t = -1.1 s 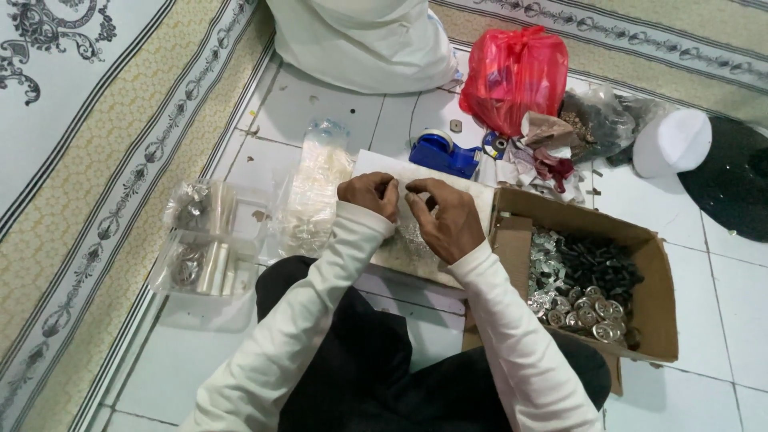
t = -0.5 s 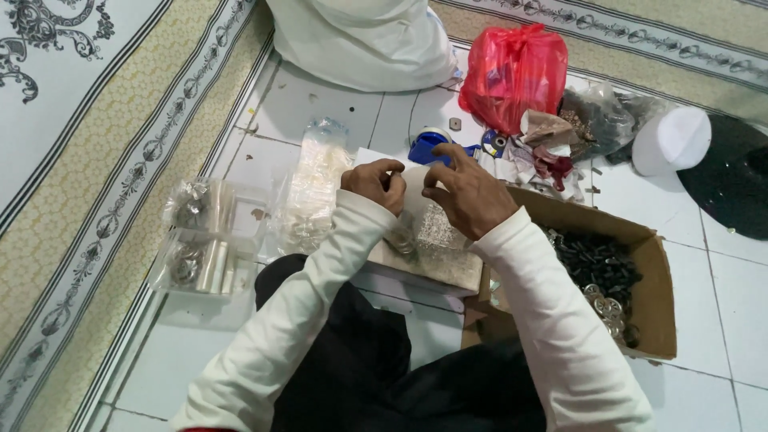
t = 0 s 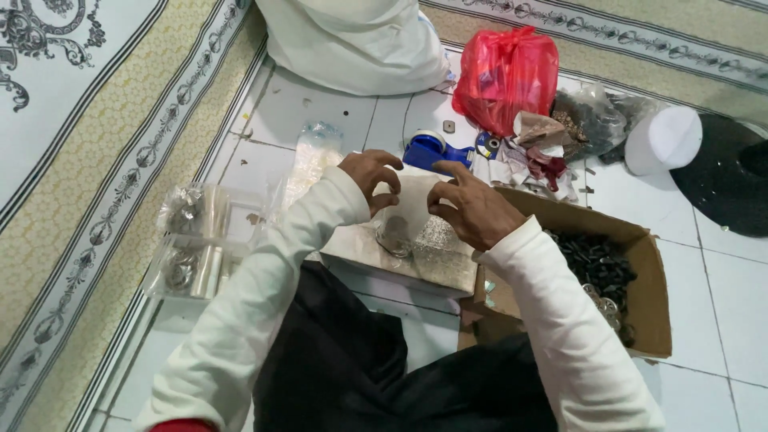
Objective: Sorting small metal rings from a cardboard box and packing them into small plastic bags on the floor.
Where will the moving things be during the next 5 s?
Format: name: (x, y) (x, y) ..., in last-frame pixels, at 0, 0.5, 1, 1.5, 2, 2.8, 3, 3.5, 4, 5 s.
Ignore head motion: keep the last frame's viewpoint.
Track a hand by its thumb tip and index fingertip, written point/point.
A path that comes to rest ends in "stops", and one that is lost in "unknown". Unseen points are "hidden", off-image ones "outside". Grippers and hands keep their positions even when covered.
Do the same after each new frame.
clear plastic bag with metal rings: (403, 217) (409, 220) (407, 215) (406, 221) (412, 222) (416, 204) (422, 177) (407, 230) stops
left hand: (396, 199)/(394, 194) (412, 193)/(403, 186) (412, 217)/(396, 143) (401, 192)/(398, 185) (400, 191)/(403, 184) (404, 165)/(405, 158) (411, 137)/(414, 133) (380, 271)/(387, 266) (410, 209)/(411, 179) (397, 218)/(402, 192)
right hand: (429, 209)/(435, 205) (452, 195)/(453, 189) (434, 198)/(438, 191) (429, 198)/(430, 194) (438, 203)/(438, 201) (443, 175)/(448, 167) (452, 152)/(457, 144) (421, 284)/(415, 280) (413, 219)/(426, 186) (418, 226)/(422, 195)

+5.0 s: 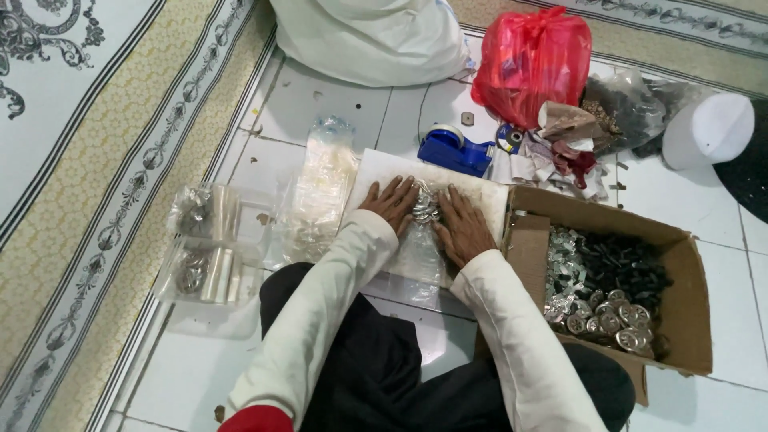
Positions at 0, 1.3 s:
left hand: (412, 217)/(418, 189) (396, 247)/(386, 250)
right hand: (435, 226)/(439, 193) (434, 261)/(446, 231)

